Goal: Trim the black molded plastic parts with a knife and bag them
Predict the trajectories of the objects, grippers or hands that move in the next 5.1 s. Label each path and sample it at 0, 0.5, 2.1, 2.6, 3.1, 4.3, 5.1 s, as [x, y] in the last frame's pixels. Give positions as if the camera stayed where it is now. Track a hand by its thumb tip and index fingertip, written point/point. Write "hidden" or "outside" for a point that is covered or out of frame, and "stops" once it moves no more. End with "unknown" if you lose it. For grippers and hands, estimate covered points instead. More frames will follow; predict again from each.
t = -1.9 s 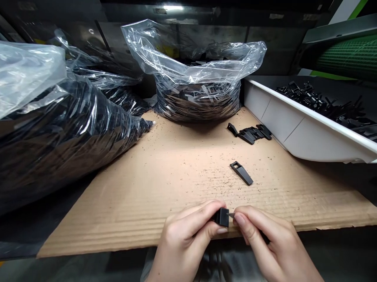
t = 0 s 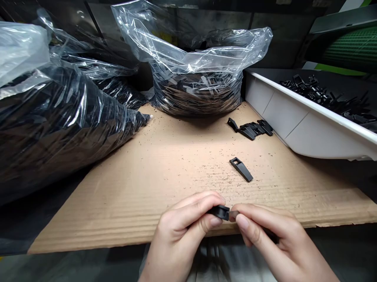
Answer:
white-handled trimming knife: [234, 215] [245, 233] hidden [261, 187] [246, 201] [224, 185] [229, 197]
tapered black plastic lever: [242, 169] [242, 169] [242, 169] [237, 171] [212, 200] [208, 197] [217, 203]
right hand: [238, 222]/[227, 229] [240, 231]/[243, 259] unknown

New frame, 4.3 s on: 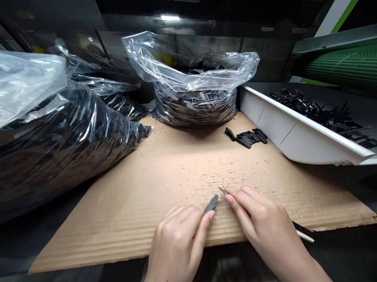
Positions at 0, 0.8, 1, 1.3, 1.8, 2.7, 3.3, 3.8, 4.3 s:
white-handled trimming knife: [226, 193] [230, 204] [232, 208] [235, 214] [243, 204] [237, 224] [245, 226] [233, 220] [233, 221]
tapered black plastic lever: [211, 205] [219, 210] [219, 212] [222, 208] [223, 214] [220, 223] [219, 227] stops
left hand: [207, 216]/[210, 229] [223, 210]/[217, 190] [223, 208]/[231, 218] [219, 210]/[233, 214] [221, 209]/[236, 215] [216, 208]/[224, 230] [214, 210]/[224, 235] [215, 212]/[222, 238] [216, 214]/[220, 241]

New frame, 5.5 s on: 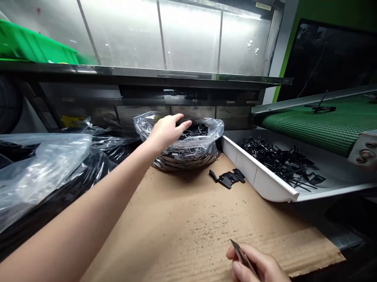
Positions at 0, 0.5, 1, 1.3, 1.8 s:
white-handled trimming knife: hidden [227, 184] [219, 249] [209, 255] [210, 256]
tapered black plastic lever: [225, 183] [225, 184] [193, 247] [196, 255] hidden

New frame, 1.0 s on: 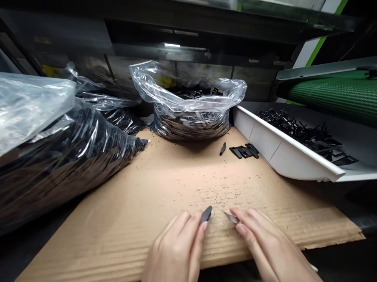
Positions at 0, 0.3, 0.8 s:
white-handled trimming knife: [233, 218] [219, 221] [220, 222]
tapered black plastic lever: [206, 215] [208, 223] hidden
left hand: [205, 227]/[210, 221] [205, 235]/[210, 233] unknown
right hand: [239, 227]/[228, 210] [229, 225]/[222, 231] [231, 227]/[226, 240]

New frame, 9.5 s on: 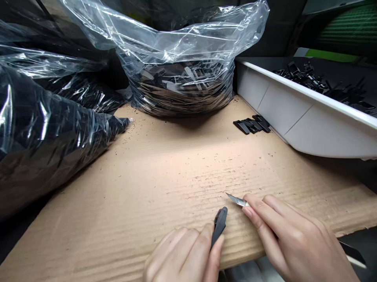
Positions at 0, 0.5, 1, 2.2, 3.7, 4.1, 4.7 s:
white-handled trimming knife: [239, 201] [271, 218] [263, 239] [249, 244] [258, 251] [252, 267] [257, 233]
tapered black plastic lever: hidden hidden [226, 250] [229, 237] [226, 252] [222, 265] outside
right hand: [255, 218]/[245, 208] [263, 231]/[251, 207] [241, 247]/[233, 247] [259, 263]/[246, 234] [270, 265]/[252, 243] [268, 277]/[247, 267] [261, 252]/[239, 232]

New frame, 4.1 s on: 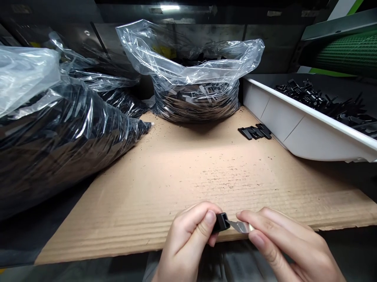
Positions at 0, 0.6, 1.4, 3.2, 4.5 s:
white-handled trimming knife: [242, 227] [248, 207] [247, 211] [225, 187] hidden
tapered black plastic lever: [220, 222] [224, 234] [227, 227] hidden hidden
left hand: [216, 210]/[225, 234] [221, 216]/[228, 242] [226, 216]/[227, 245] [188, 215]/[189, 186] unknown
right hand: [254, 235]/[238, 226] [249, 218]/[235, 206] [227, 216]/[241, 242] [215, 178]/[210, 187] unknown

